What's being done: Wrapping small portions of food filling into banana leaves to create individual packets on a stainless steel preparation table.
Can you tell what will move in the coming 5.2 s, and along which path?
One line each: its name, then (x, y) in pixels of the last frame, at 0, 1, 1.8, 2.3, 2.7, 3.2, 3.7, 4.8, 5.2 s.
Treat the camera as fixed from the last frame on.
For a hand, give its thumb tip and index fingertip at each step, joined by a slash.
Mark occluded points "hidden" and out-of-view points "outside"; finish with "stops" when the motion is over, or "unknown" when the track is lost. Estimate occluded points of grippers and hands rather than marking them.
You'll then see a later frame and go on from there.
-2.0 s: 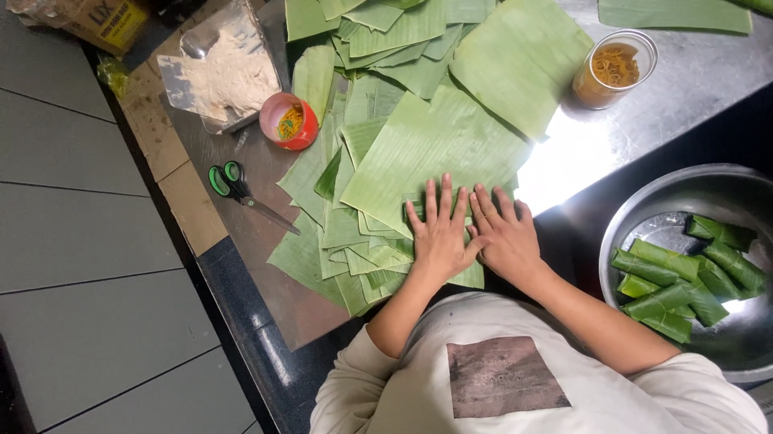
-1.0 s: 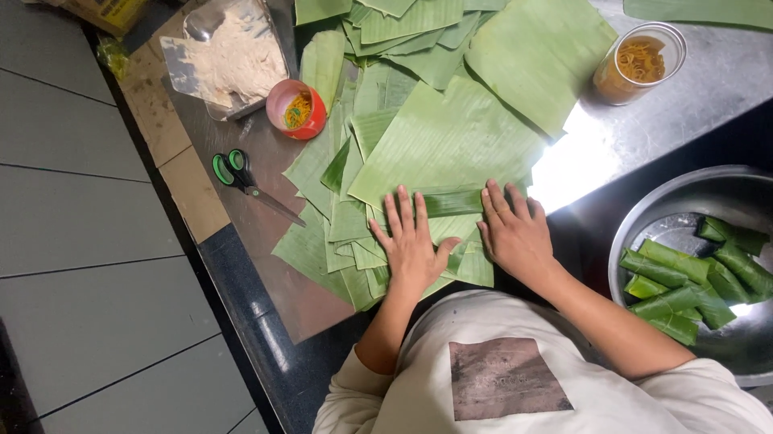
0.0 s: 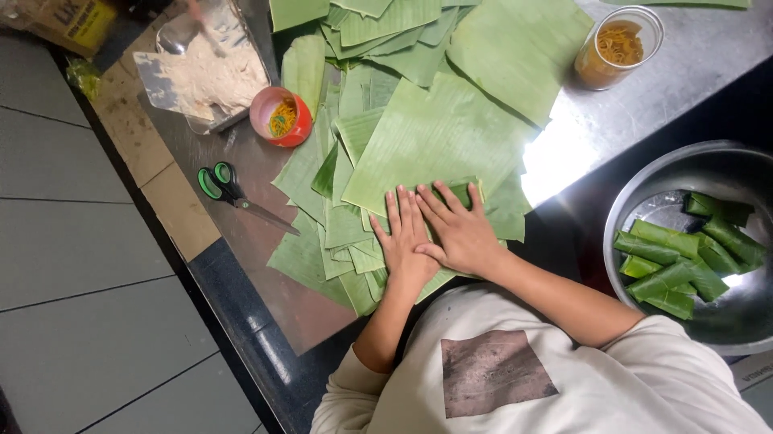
large light green banana leaf wrapper: (435, 148) (435, 148) (435, 148) (435, 148) (435, 148) (435, 148) (435, 148) (436, 165) (439, 166)
left hand: (429, 245)/(412, 195) (464, 224)/(418, 191) (497, 231)/(457, 183) (474, 230)/(440, 189) (464, 231)/(426, 191) (458, 234)/(409, 194) (455, 238)/(409, 193) (451, 216)/(444, 216) (449, 214)/(446, 209)
right hand: (413, 253)/(417, 198) (452, 236)/(476, 182) (466, 237)/(477, 181) (468, 236)/(476, 179) (454, 234)/(477, 181) (449, 236)/(476, 181) (454, 232)/(475, 182) (465, 221)/(458, 214) (460, 240)/(454, 221)

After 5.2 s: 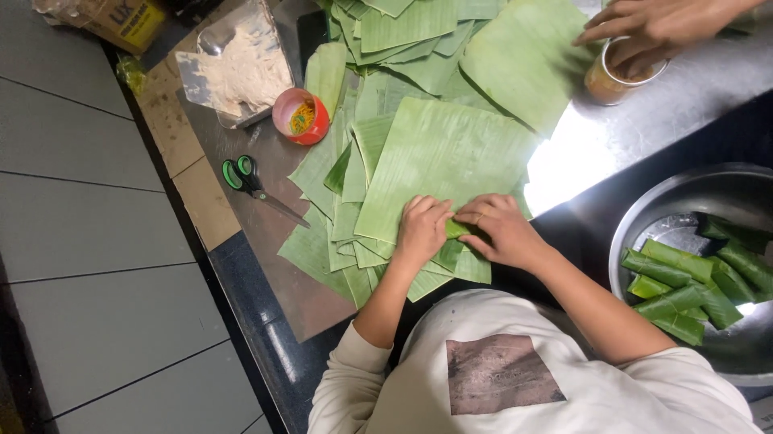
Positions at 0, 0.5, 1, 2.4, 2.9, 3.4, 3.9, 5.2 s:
large light green banana leaf wrapper: (447, 166) (447, 167) (448, 159) (457, 154) (448, 173) (431, 168) (433, 171) (437, 180)
left hand: (452, 213)/(450, 208) (446, 233)/(450, 217) (429, 201)/(439, 200) (433, 182)/(441, 178) (423, 195)/(424, 193) (413, 201)/(416, 197) (428, 211)/(418, 194) (450, 250)/(460, 244)
right hand: (461, 238)/(456, 219) (453, 235)/(452, 215) (448, 207)/(448, 196) (460, 185)/(458, 176) (462, 211)/(470, 204) (455, 172)/(461, 179) (452, 175)/(464, 171) (461, 229)/(453, 215)

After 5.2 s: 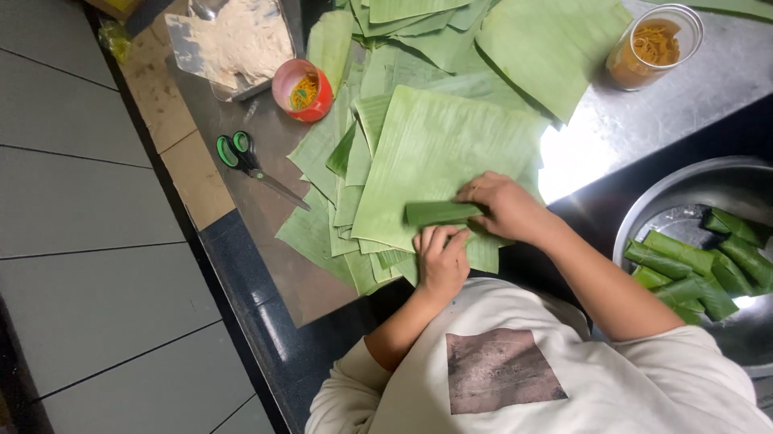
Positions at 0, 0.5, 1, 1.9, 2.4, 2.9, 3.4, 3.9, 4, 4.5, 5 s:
small dark green banana leaf roll: (444, 213) (448, 230) (450, 203) (449, 197) hidden hidden hidden hidden hidden hidden hidden
large light green banana leaf wrapper: (447, 166) (446, 171) (452, 166) (451, 162) (457, 158) (457, 155) (458, 153) (459, 151) (461, 151) (459, 147) (462, 155)
left hand: (458, 239)/(468, 234) (463, 256)/(474, 257) (457, 220)/(457, 221) (455, 240)/(455, 228) (441, 206)/(454, 199) (446, 197)/(452, 200) (459, 218)/(457, 203) (450, 196)/(456, 191) (445, 190)/(452, 187) (447, 179)/(448, 179) (448, 177)/(453, 174)
right hand: (469, 218)/(461, 203) (467, 232)/(462, 223) (478, 226)/(471, 191) (465, 234)/(465, 223) (463, 204)/(462, 199) (468, 201)/(462, 196) (470, 201)/(465, 194) (465, 197)/(462, 191) (465, 190)/(463, 186) (463, 185)/(462, 177) (478, 205)/(482, 205)

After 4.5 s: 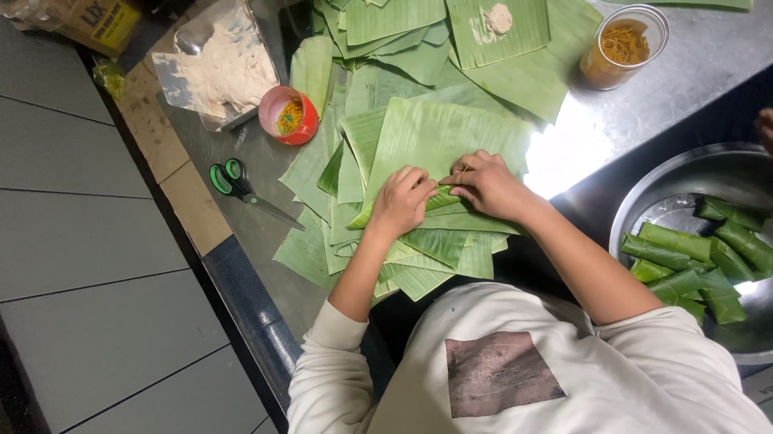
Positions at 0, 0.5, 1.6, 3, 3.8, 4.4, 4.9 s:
large light green banana leaf wrapper: (443, 157) (447, 164) (444, 159) (442, 159) (429, 158) (425, 161) (422, 161)
left hand: (434, 189)/(435, 188) (434, 187)/(440, 183) (428, 181)/(436, 177) (432, 186)/(437, 184) (434, 190)/(431, 195) (424, 195)/(418, 200) (473, 162)/(451, 125)
right hand: (451, 194)/(449, 186) (468, 212)/(472, 211) (473, 158)/(484, 168) (459, 177)/(479, 182) (461, 203)/(462, 177) (465, 203)/(457, 183) (470, 208)/(462, 186)

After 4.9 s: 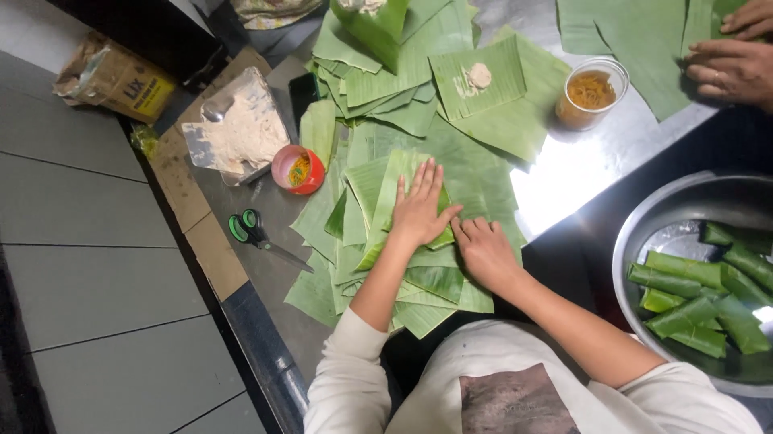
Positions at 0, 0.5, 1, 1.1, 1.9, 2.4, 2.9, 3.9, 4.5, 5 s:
left hand: (461, 202)/(439, 169) (459, 198)/(440, 163) (452, 221)/(442, 208) (451, 262)/(440, 245) (398, 228)/(399, 239) (396, 228)/(398, 238) (405, 248)/(402, 242) (412, 245)/(416, 228) (404, 256)/(418, 228) (401, 230)/(416, 222)
right hand: (465, 244)/(456, 224) (460, 252)/(447, 228) (466, 260)/(449, 230) (467, 261)/(447, 229) (467, 255)/(446, 227) (469, 256)/(447, 226) (468, 253)/(447, 225) (460, 246)/(445, 230) (458, 240)/(432, 229) (449, 222)/(451, 218)

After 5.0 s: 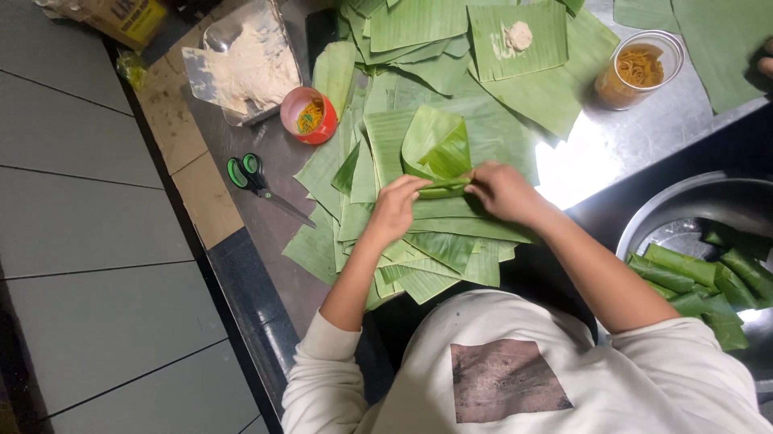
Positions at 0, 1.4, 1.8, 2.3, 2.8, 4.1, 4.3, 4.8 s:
large light green banana leaf wrapper: (436, 157) (422, 182) (418, 170) (418, 170) (425, 184) (422, 175) (421, 182) (424, 208)
left hand: (414, 194)/(431, 186) (409, 230)/(428, 224) (402, 198)/(415, 190) (397, 189)/(413, 181) (398, 197)/(405, 191) (410, 216)/(419, 176) (414, 215)/(420, 187) (399, 222)/(409, 199)
right hand: (466, 190)/(469, 187) (456, 218)/(444, 207) (444, 185)/(442, 185) (439, 174)/(452, 170) (444, 197)/(443, 194) (447, 196)/(427, 172) (452, 197)/(430, 186) (441, 196)/(436, 191)

